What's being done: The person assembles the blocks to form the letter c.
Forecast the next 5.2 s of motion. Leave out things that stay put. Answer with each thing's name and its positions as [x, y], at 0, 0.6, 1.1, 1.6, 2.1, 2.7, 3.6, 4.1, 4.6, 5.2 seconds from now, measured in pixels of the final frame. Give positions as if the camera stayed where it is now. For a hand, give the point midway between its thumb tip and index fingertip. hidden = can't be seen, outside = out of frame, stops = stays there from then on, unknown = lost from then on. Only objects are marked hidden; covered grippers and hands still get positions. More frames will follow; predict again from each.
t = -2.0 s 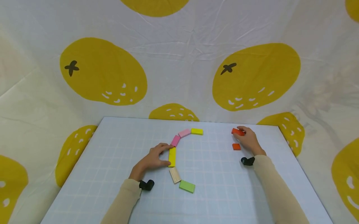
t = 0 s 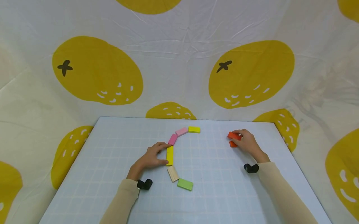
red rectangular block: [234, 136] [233, 141] [229, 146] [223, 155] [219, 160] [216, 164] [212, 167] [209, 170] [207, 173] [206, 181]
right hand: [233, 137] [232, 141] [228, 147] [221, 157] [216, 163] [214, 167] [209, 169] [206, 173] [204, 175] [202, 184]

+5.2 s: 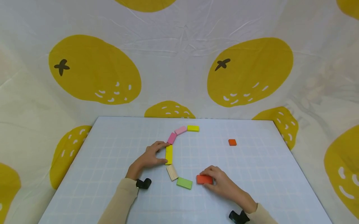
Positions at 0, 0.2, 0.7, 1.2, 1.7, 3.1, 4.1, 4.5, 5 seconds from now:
right hand: [201, 183] [201, 185] [200, 187] [197, 188] [197, 189] [221, 152] [230, 142] stops

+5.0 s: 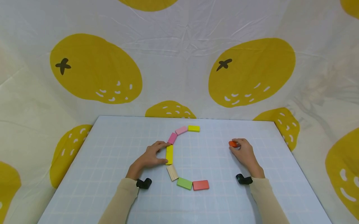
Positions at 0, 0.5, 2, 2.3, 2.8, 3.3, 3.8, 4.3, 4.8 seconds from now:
small orange square block: [233, 144] [233, 145] [230, 149] [229, 151] [227, 159] [225, 164] [223, 170] [219, 177] hidden
right hand: [232, 145] [232, 146] [229, 151] [228, 154] [227, 161] [224, 167] [221, 174] [217, 180] unknown

